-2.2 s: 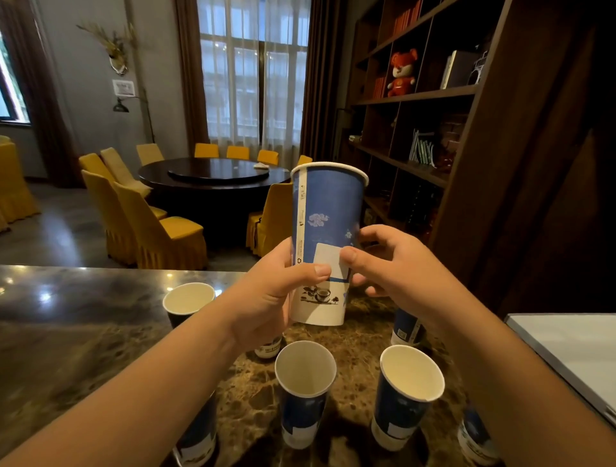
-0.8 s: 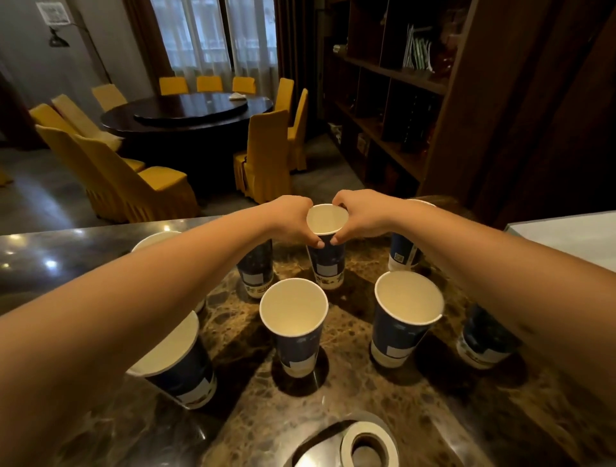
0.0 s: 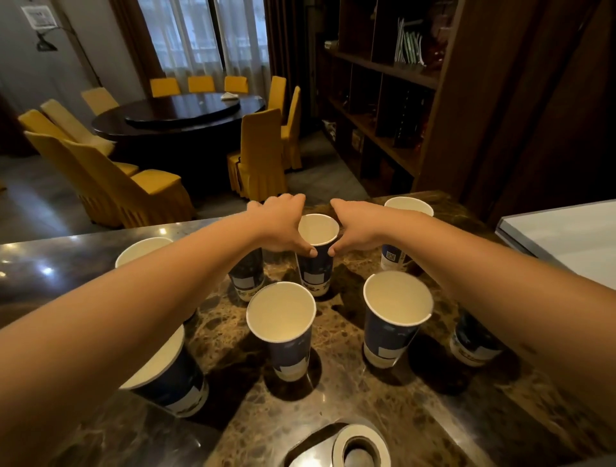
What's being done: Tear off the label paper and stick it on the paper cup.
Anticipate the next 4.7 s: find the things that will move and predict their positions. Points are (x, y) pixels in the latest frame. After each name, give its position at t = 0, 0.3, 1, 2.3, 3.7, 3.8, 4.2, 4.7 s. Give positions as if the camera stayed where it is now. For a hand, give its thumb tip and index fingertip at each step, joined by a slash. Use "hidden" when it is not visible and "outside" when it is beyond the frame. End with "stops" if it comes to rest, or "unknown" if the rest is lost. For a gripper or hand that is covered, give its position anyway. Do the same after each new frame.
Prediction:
roll of white label paper: (361, 452) (361, 452) (372, 447) (410, 408) (386, 408) (384, 408) (381, 408) (379, 407)
left hand: (318, 251)/(303, 196) (338, 283)/(333, 215) (303, 455)/(308, 458) outside/(352, 437) outside outside outside outside
right hand: (328, 253)/(329, 205) (335, 301)/(323, 243) outside outside/(354, 432) outside outside outside (464, 463)/outside

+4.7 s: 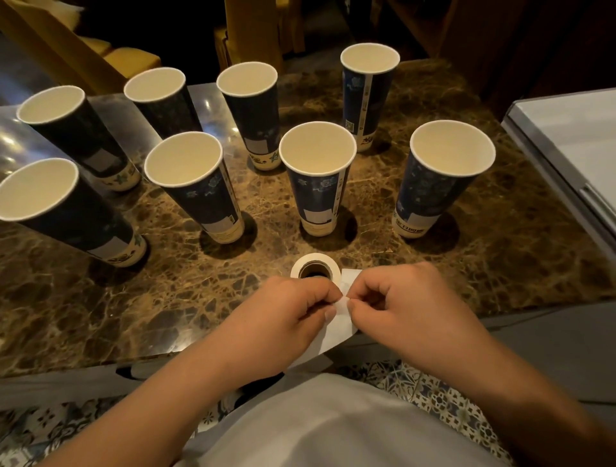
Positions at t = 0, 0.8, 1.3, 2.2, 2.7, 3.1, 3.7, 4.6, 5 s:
blue paper cup: (366, 94) (366, 94) (366, 94) (366, 94) (367, 93) (395, 48) outside outside outside
roll of white label paper: (316, 273) (329, 274) (326, 271) (315, 279) stops
small white label: hidden (330, 271) (333, 305) (403, 74) (415, 35) (426, 5) outside outside outside
left hand: (338, 309)/(345, 314) (326, 263)/(335, 293) (345, 319)/(336, 316) (386, 56)/(380, 48) (378, 86)/(368, 30) (390, 16)/outside outside outside outside
right hand: (347, 301)/(344, 311) (345, 286)/(342, 268) (331, 298)/(325, 286) (419, 56)/(418, 55) (426, 16)/(424, 19) outside outside outside outside

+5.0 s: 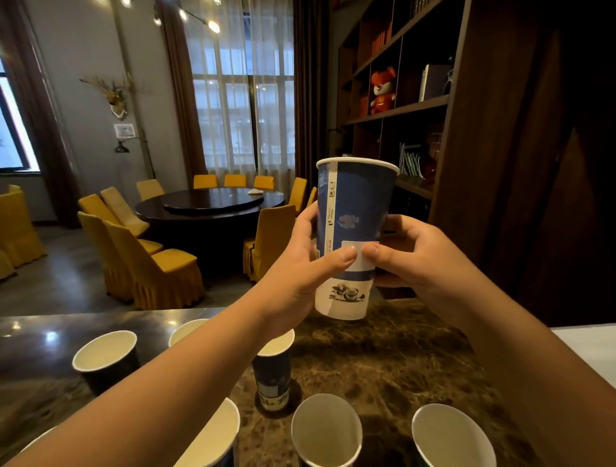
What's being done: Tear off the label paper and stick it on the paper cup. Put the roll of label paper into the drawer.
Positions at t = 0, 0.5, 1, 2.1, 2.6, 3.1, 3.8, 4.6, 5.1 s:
blue paper cup: (351, 238) (364, 265) (361, 334) (367, 362) stops
small white label: (357, 256) (363, 287) (358, 362) (367, 390) stops
left hand: (360, 256)/(332, 199) (359, 256)/(339, 218) (365, 333)/(356, 290) (374, 338)/(353, 287) outside outside outside outside outside
right hand: (364, 251)/(359, 223) (372, 272)/(383, 222) (370, 334)/(375, 278) (387, 349)/(387, 295) outside outside outside outside outside

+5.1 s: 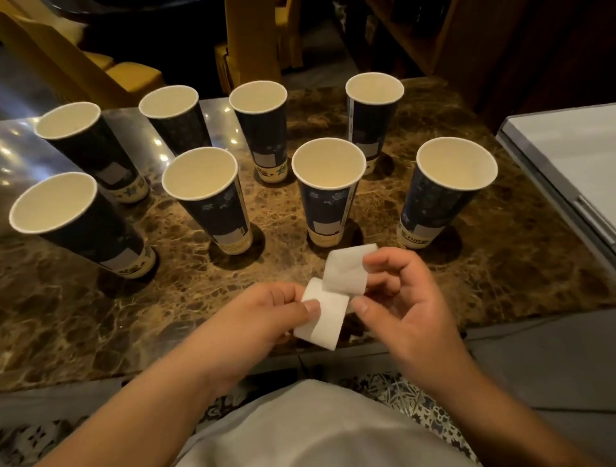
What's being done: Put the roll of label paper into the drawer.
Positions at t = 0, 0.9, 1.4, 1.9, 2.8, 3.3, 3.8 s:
roll of white label paper: (322, 313) (395, 318) (353, 360) (340, 457) outside outside outside
white drawer with black handle: (385, 350) (434, 343) (435, 354) (463, 438) outside (489, 466) (474, 426)
left hand: (320, 307)/(333, 313) (367, 333)/(382, 311) (348, 364)/(361, 338) (344, 428)/(362, 410) (391, 441)/(397, 420) outside/(377, 404) (355, 426)/(324, 329)
right hand: (352, 306)/(361, 259) (433, 351)/(424, 347) (413, 386)/(421, 370) outside/(441, 458) (478, 442)/outside (478, 445)/(507, 461) (476, 408)/(505, 345)

